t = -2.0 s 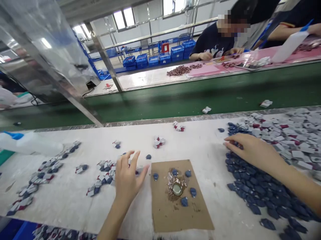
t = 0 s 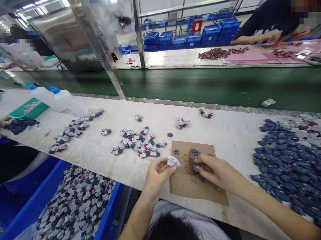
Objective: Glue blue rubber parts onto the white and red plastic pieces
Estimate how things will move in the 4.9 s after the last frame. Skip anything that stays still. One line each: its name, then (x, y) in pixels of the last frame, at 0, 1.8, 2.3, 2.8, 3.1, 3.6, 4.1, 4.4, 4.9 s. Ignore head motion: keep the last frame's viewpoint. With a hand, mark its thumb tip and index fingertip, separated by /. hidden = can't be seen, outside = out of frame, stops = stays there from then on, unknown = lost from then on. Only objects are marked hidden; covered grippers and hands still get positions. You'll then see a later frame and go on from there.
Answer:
white and red plastic piece: (268, 103) (245, 90) (220, 103) (166, 167) (176, 171) (189, 170) (194, 172) stops
blue rubber part: hidden hidden (236, 135) (228, 146) (221, 155) (204, 176) (203, 179) (206, 178) (194, 180)
left hand: (179, 166)/(172, 162) (237, 93)/(234, 87) (218, 99)/(219, 103) (164, 166)/(163, 158) (173, 168)/(174, 162) (185, 170)/(184, 163) (196, 177)/(187, 167) (197, 176)/(190, 170) (189, 161)/(196, 167)

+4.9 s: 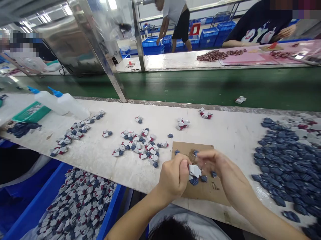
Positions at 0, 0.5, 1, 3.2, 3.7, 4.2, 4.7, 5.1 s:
white and red plastic piece: (195, 171) (203, 167) (178, 153) hidden hidden hidden hidden hidden
white and red plastic piece: (241, 100) (241, 100) (241, 100) (241, 100) (182, 86) (164, 149) (186, 168) (195, 174)
blue rubber part: (194, 180) (203, 175) (181, 160) hidden hidden hidden hidden hidden
blue rubber part: hidden hidden hidden hidden (239, 147) (197, 164) (200, 168) (202, 175)
left hand: (188, 161)/(195, 166) (191, 156)/(197, 164) (171, 150)/(172, 148) (179, 110)/(176, 104) (179, 95)/(176, 94) (162, 152)/(160, 146) (189, 172)/(180, 162) (198, 182)/(188, 171)
right hand: (210, 154)/(197, 160) (232, 147)/(200, 166) (207, 132)/(184, 136) (261, 138)/(271, 140) (237, 148)/(232, 149) (197, 165)/(203, 173) (202, 169)/(204, 172) (202, 174)/(209, 183)

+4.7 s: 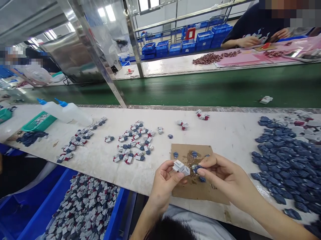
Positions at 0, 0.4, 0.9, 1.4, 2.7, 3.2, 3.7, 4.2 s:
white and red plastic piece: (181, 168) (190, 174) (194, 176) (193, 158) hidden hidden hidden hidden
white and red plastic piece: (266, 100) (266, 100) (266, 100) (266, 100) (218, 96) (185, 139) (168, 162) (186, 168)
blue rubber part: (197, 169) (198, 175) (200, 178) (196, 166) hidden hidden hidden hidden
blue rubber part: hidden hidden hidden hidden (259, 117) (217, 143) (211, 153) (202, 168)
left hand: (186, 172)/(179, 163) (195, 181)/(186, 172) (197, 184)/(189, 174) (189, 166)/(182, 163) (223, 99)/(218, 96) (191, 140)/(190, 135) (176, 165)/(175, 161) (190, 176)/(188, 171)
right hand: (198, 169)/(201, 172) (198, 174)/(206, 183) (200, 178)/(207, 189) (199, 149)/(191, 161) (250, 124)/(253, 122) (218, 144)/(212, 143) (202, 167)/(199, 174) (202, 168)/(197, 168)

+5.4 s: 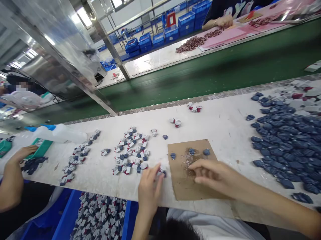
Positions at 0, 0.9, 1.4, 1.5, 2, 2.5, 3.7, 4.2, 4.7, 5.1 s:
white and red plastic piece: (177, 123) (177, 122) (170, 135) (164, 146) (166, 169) (165, 168) (172, 169) (180, 169) (182, 174) (185, 180)
blue rubber part: hidden (251, 117) (213, 150) (204, 161) (199, 166) hidden (203, 160) (199, 171) (193, 174) (195, 182)
left hand: (163, 176)/(162, 165) (184, 126)/(180, 122) (169, 129)/(175, 129) (166, 144)/(171, 141) (168, 172)/(169, 166) (170, 169)/(167, 167) (173, 172)/(171, 169) (182, 172)/(172, 163) (184, 180)/(177, 169) (186, 184)/(183, 176)
right hand: (195, 177)/(192, 171) (243, 117)/(246, 119) (213, 151)/(209, 150) (202, 163)/(200, 161) (199, 166)/(194, 167) (196, 164)/(194, 170) (200, 162)/(199, 157) (197, 173)/(194, 166) (193, 177)/(192, 177) (189, 181)/(197, 186)

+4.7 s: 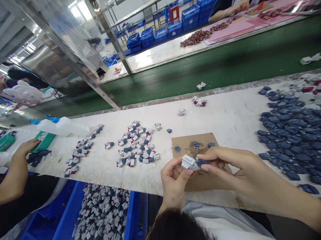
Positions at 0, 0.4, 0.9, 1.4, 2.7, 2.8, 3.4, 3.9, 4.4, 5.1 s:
white and red plastic piece: (190, 163) (193, 169) hidden hidden hidden hidden hidden hidden hidden hidden
white and red plastic piece: (201, 86) (201, 86) (201, 86) (201, 86) (176, 173) (177, 172) (185, 173) (188, 172) (188, 173) (171, 163)
white and red plastic piece: (310, 59) (310, 59) (310, 59) (310, 59) (310, 59) (310, 59) (310, 59) (310, 59) (310, 59) (190, 79)
blue rubber part: (202, 163) (202, 171) hidden hidden hidden hidden hidden hidden hidden hidden
blue rubber part: hidden hidden hidden hidden hidden hidden (206, 167) (201, 170) (199, 178) (168, 159)
left hand: (192, 169)/(184, 159) (194, 173)/(190, 166) (159, 151)/(161, 144) (174, 88)/(171, 82) (184, 173)/(179, 164) (185, 173)/(179, 163) (192, 178)/(185, 166) (193, 177)/(186, 166) (189, 176)/(187, 165) (191, 81)/(188, 76)
right hand: (202, 165)/(200, 166) (197, 170)/(205, 175) (193, 143)/(187, 136) (278, 118)/(272, 117) (200, 159)/(202, 164) (198, 159)/(201, 164) (204, 173)/(206, 170) (202, 173)/(201, 176) (197, 177)/(196, 177) (259, 84)/(261, 84)

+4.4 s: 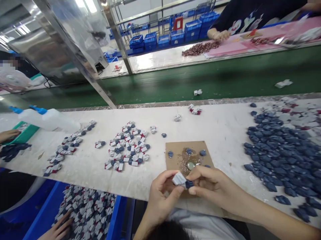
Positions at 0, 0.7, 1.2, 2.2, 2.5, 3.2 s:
white and red plastic piece: (180, 179) (164, 168) (155, 162) stops
white and red plastic piece: (198, 93) (192, 82) (178, 95) (162, 169) (168, 173) (179, 179)
blue rubber part: (189, 184) (161, 163) stops
blue rubber part: hidden hidden (233, 115) (203, 150) (191, 163) (194, 177)
left hand: (180, 182)/(179, 171) (188, 89)/(186, 84) (181, 96)/(180, 101) (170, 169)/(165, 165) (176, 175)/(169, 169) (190, 188)/(179, 174)
right hand: (188, 183)/(187, 183) (247, 100)/(249, 101) (232, 111)/(229, 116) (191, 165)/(196, 171) (190, 166)/(191, 165) (195, 182)/(194, 184)

